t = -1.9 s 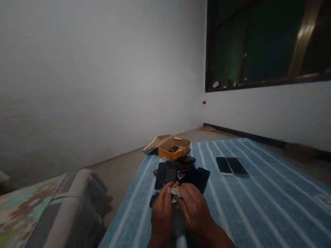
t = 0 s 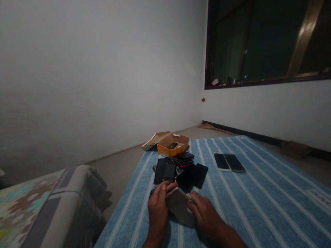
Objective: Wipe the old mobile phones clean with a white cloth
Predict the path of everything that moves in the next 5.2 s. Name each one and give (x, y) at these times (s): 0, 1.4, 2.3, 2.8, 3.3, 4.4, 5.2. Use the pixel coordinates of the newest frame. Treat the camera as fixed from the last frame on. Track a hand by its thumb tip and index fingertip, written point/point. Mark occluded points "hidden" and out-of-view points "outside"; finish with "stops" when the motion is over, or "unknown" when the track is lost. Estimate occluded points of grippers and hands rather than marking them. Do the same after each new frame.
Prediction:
silver smartphone: (180, 207) (200, 212) (202, 212) (203, 212) (203, 212) stops
white cloth: (189, 200) (185, 207) (208, 206) (188, 207) (213, 205) hidden (194, 196)
left hand: (166, 183)/(170, 183) (183, 198)/(187, 197) (184, 198)/(190, 200) stops
right hand: (189, 202)/(190, 210) (191, 211)/(185, 211) (211, 209)/(212, 215) (195, 211)/(192, 212) (216, 210)/(218, 215) (206, 207)/(204, 212) (198, 200)/(195, 198)

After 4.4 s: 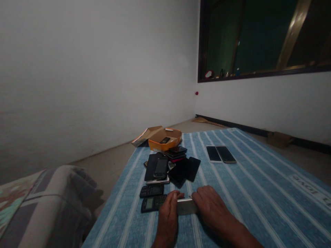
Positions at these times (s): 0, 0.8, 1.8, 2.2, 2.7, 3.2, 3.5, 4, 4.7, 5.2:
white cloth: hidden (185, 191) (190, 198) (180, 201) (196, 201) (195, 200) (193, 201) (196, 200) (191, 199) (210, 199)
right hand: (197, 201)/(195, 206) (189, 196)/(186, 194) (193, 201)/(194, 206) (183, 204)/(180, 205) (199, 202)/(200, 208) (199, 203)/(199, 208) (197, 203)/(197, 207) (201, 202)/(201, 208) (197, 202)/(196, 205) (212, 199)/(211, 206)

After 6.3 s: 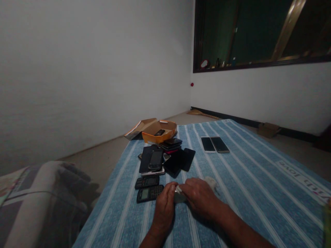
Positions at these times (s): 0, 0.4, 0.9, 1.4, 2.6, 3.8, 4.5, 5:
white cloth: (179, 189) (184, 183) (183, 187) (182, 191) (188, 201) hidden hidden hidden
right hand: (186, 193)/(181, 193) (186, 177)/(180, 173) (190, 187)/(181, 187) (188, 196)/(182, 197) (183, 178)/(183, 184) (181, 195)/(177, 193) (189, 194)/(189, 194) (178, 196)/(178, 193)

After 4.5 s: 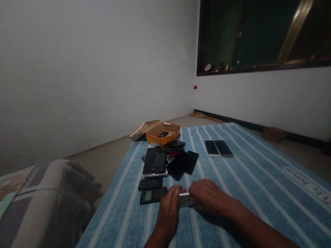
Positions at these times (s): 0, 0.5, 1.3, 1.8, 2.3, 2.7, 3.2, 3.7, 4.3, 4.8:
white cloth: hidden hidden (199, 192) hidden hidden hidden (210, 195) (187, 175) (182, 197) (182, 198)
right hand: (193, 197)/(192, 197) (181, 199)/(182, 196) (199, 193)/(202, 197) (185, 191)/(183, 193) (184, 193)/(184, 198) (191, 197)/(198, 197) (207, 190)/(215, 195) (186, 173)/(188, 179) (186, 186)/(181, 186) (179, 178)/(184, 185)

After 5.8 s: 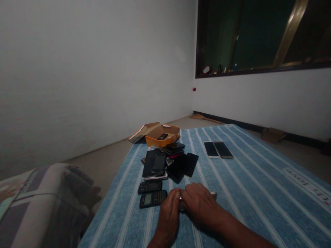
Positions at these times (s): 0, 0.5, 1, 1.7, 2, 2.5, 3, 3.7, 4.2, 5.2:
white cloth: (182, 201) hidden hidden hidden hidden (214, 188) (183, 193) (184, 197) (182, 197) (209, 194)
right hand: (183, 200)/(184, 201) (192, 199)/(197, 201) (194, 198)/(199, 201) (195, 202)/(202, 200) (203, 199)/(208, 199) (213, 181)/(215, 187) (185, 193)/(187, 198) (187, 200)/(187, 199) (187, 200)/(183, 197) (213, 197)/(213, 199)

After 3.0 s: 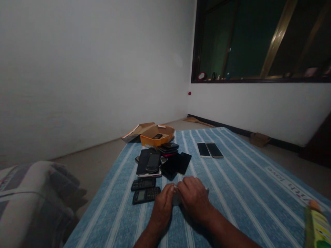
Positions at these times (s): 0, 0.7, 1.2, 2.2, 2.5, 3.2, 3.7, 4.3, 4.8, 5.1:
white cloth: (176, 189) (177, 193) (175, 193) (200, 190) (185, 191) (194, 190) (212, 184) (187, 190) (182, 190) (180, 190)
right hand: (178, 188)/(179, 193) (180, 195)/(180, 195) (179, 195)/(176, 193) (204, 192)/(204, 195) (188, 195)/(187, 194) (197, 192)/(197, 193) (213, 187)/(213, 190) (191, 192)/(192, 194) (185, 193)/(185, 193) (183, 194)/(184, 193)

